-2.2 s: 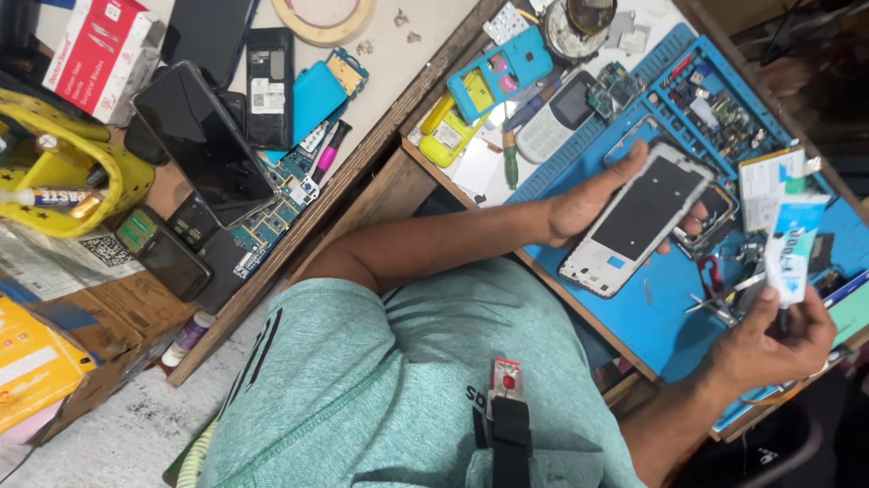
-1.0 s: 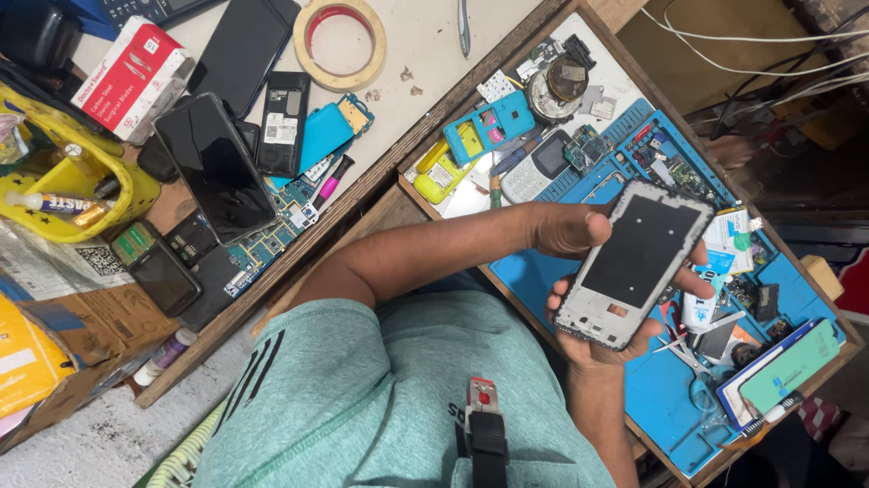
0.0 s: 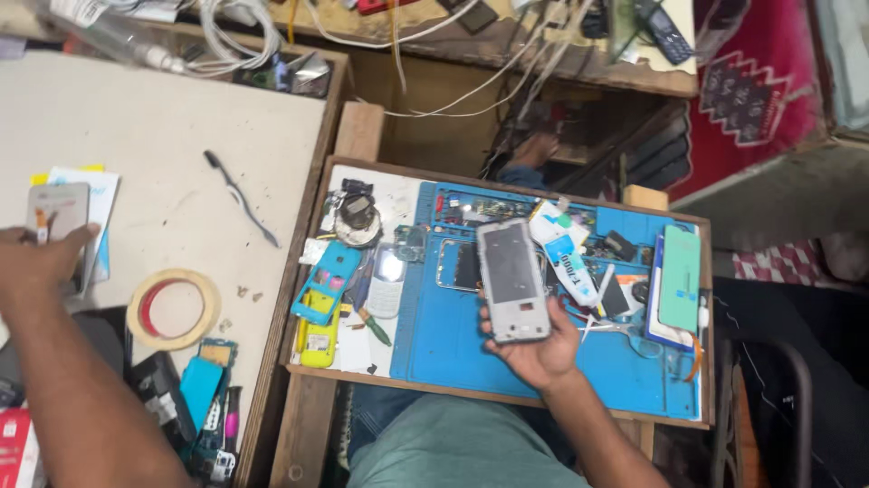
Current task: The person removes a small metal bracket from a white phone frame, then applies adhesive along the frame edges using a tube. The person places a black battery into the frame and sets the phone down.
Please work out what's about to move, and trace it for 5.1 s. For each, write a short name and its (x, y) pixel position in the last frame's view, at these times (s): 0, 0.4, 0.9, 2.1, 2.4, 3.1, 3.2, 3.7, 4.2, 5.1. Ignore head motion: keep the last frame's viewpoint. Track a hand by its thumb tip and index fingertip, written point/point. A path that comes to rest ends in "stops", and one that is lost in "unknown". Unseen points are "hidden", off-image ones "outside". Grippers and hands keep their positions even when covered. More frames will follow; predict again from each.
white phone frame with black center: (513, 281) (498, 268) (486, 274) (481, 267) (481, 267) (478, 283) (479, 284) (498, 288) (503, 298) (491, 285)
black replacement phone screen: (57, 230) (33, 248) (274, 219) (576, 271) (600, 272) (639, 290) (639, 291) (642, 307) (596, 296) (584, 291)
left hand: (108, 214)/(46, 226) (89, 207)/(61, 211) (245, 194)/(285, 184) (555, 313)/(573, 241) (555, 324)/(579, 238) (433, 269)/(482, 227) (439, 268)/(482, 228) (469, 318)/(506, 256) (479, 347)/(511, 268) (484, 344)/(497, 256)
right hand: (557, 293)/(492, 287) (541, 277)/(482, 272) (541, 277)/(489, 281) (551, 339)/(575, 277) (569, 336)/(578, 284) (625, 355)/(604, 306) (624, 357)/(602, 306) (657, 388)/(601, 317) (620, 349)/(550, 306) (578, 350)/(580, 295)

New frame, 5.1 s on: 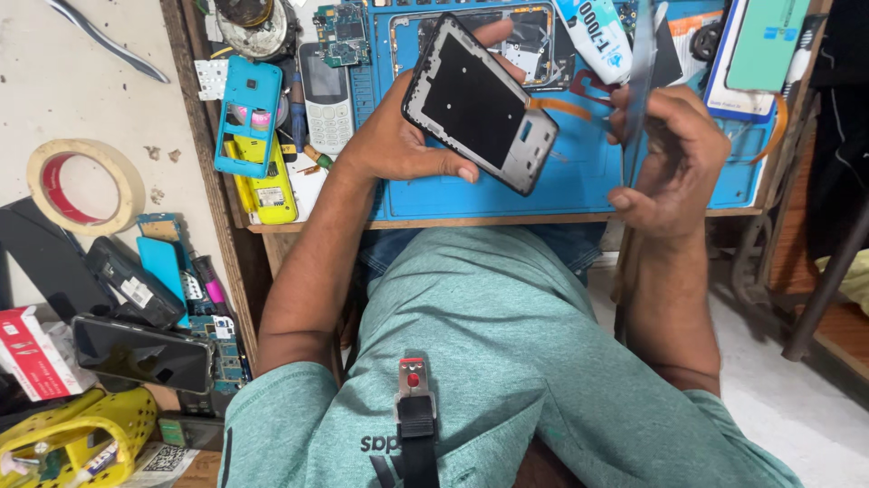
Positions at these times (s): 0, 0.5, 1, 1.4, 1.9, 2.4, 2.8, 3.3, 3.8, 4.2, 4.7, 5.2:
white phone frame with black center: (479, 104) (474, 91) (479, 94) (460, 91) (458, 108) (466, 123) hidden hidden hidden hidden hidden hidden
black replacement phone screen: (639, 92) (606, 119) (549, 87) (516, 98) (506, 100) (507, 104) (507, 107) (505, 110) (500, 117) (498, 122) (501, 117) (484, 104)
left hand: (476, 192)/(493, 44) (476, 174)/(468, 10) (479, 170)/(480, 20) (481, 166)/(479, 26) (478, 173)/(493, 34) (476, 176)/(495, 37) (479, 178)/(498, 40) (478, 179)/(497, 44) (477, 182)/(496, 51) (477, 189)/(499, 59) (483, 180)/(502, 58) (458, 155)/(480, 33)
right hand: (613, 193)/(631, 96) (595, 202)/(632, 115) (545, 184)/(580, 85) (517, 183)/(558, 81) (513, 189)/(553, 87) (513, 191)/(552, 88) (512, 195)/(551, 92) (510, 198)/(546, 98) (511, 207)/(539, 111) (513, 210)/(539, 116) (514, 208)/(538, 110) (505, 241)/(534, 143)

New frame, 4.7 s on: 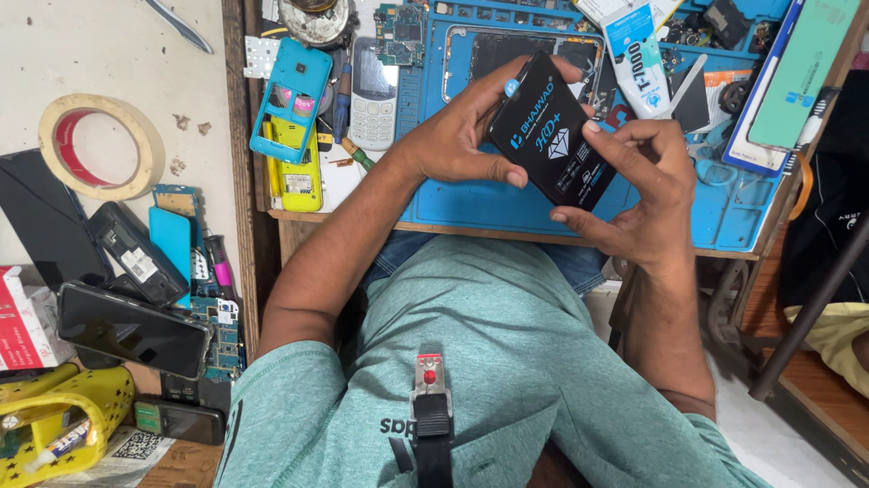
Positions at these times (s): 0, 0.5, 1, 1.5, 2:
black replacement phone screen: (551, 134) (542, 119) (518, 93) (541, 150) (543, 151)
left hand: (526, 192)/(562, 79) (514, 164)/(548, 53) (475, 117)/(510, 22) (499, 213)/(521, 97) (498, 214)/(508, 107)
right hand: (547, 223)/(588, 132) (539, 254)/(584, 163) (583, 161)/(561, 141) (613, 136)/(612, 119) (610, 136)/(616, 123)

